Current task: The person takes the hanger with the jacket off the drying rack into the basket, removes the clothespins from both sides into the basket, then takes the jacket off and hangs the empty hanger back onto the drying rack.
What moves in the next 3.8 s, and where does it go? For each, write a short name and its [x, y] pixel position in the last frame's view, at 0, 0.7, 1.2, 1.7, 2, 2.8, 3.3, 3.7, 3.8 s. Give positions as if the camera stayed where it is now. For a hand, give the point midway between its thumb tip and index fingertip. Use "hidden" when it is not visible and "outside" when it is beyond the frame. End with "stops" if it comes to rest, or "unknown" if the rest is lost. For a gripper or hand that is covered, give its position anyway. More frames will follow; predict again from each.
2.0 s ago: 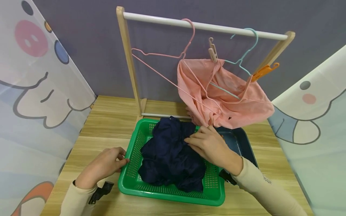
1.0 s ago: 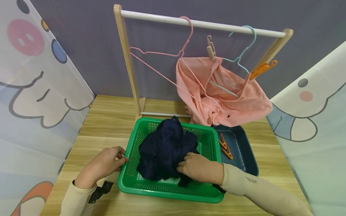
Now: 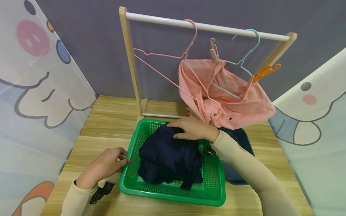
dark navy garment: [170, 156] [166, 160] [167, 159] [172, 157] [178, 158] stops
pink jacket: [223, 98] [223, 98] [223, 98] [223, 98] [223, 98] [225, 99] [225, 99] [231, 96] [233, 96]
light blue wire hanger: [241, 63] [241, 63] [241, 63] [241, 63] [241, 63] [241, 63] [241, 62] [256, 57] [259, 59]
orange clothespin: [265, 73] [265, 73] [265, 73] [265, 73] [265, 73] [265, 73] [265, 73] [285, 67] [289, 68]
beige clothespin: [215, 52] [215, 52] [215, 52] [215, 52] [215, 52] [215, 52] [215, 52] [226, 46] [228, 47]
left hand: [125, 163] [126, 163] [125, 161] [133, 149] [143, 139] [205, 93] [216, 77] [213, 72] [213, 71]
right hand: [169, 134] [170, 168] [176, 164] [189, 156] [203, 144] [275, 94] [273, 92] [291, 90] [294, 91]

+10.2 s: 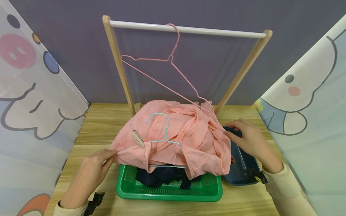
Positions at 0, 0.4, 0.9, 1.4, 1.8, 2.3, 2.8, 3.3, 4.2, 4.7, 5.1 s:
pink jacket: [172, 138] [170, 138] [176, 134] [177, 130] [177, 130] [174, 126] [172, 138] stops
light blue wire hanger: [165, 139] [166, 138] [167, 120] [170, 122] [170, 124] [169, 121] [167, 139] [167, 139] [167, 139] [165, 137] [161, 136]
beige clothespin: [138, 137] [138, 137] [138, 134] [134, 133] [131, 139] [145, 136] [175, 128] [230, 126] [235, 148] stops
right hand: [227, 132] [174, 135] [143, 139] [135, 140] [131, 144] [143, 139] [176, 135] [230, 131] [238, 139] [207, 156] [212, 156]

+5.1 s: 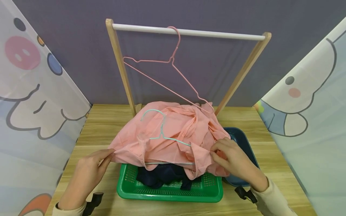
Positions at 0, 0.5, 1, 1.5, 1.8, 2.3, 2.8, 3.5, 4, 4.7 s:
pink jacket: [172, 139] [169, 137] [172, 140] [174, 145] [176, 145] stops
light blue wire hanger: [162, 136] [137, 120] [154, 126] [191, 132] [208, 133] [246, 128] [264, 113] [245, 58] [232, 65] [230, 64]
left hand: [109, 157] [98, 154] [106, 153] [138, 156] [154, 159] [155, 157] [122, 160] stops
right hand: [213, 156] [220, 155] [224, 143] [207, 140] [222, 141] [262, 135] [279, 121] [258, 65] [244, 70] [223, 119]

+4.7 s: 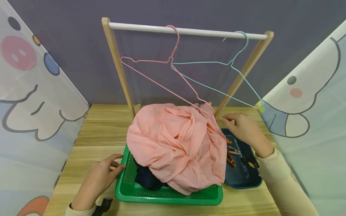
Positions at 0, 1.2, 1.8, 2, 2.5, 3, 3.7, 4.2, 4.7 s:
pink jacket: [177, 146] [175, 150] [169, 151] stops
right hand: [222, 120] [197, 138] [177, 180] [176, 183] [185, 164] [200, 131] [200, 140] [190, 189] unknown

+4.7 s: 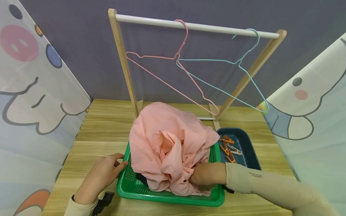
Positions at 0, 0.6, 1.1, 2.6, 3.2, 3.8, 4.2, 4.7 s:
pink jacket: [171, 151] [170, 151] [171, 151] [166, 157] [168, 157] [166, 157] [171, 162] [173, 162]

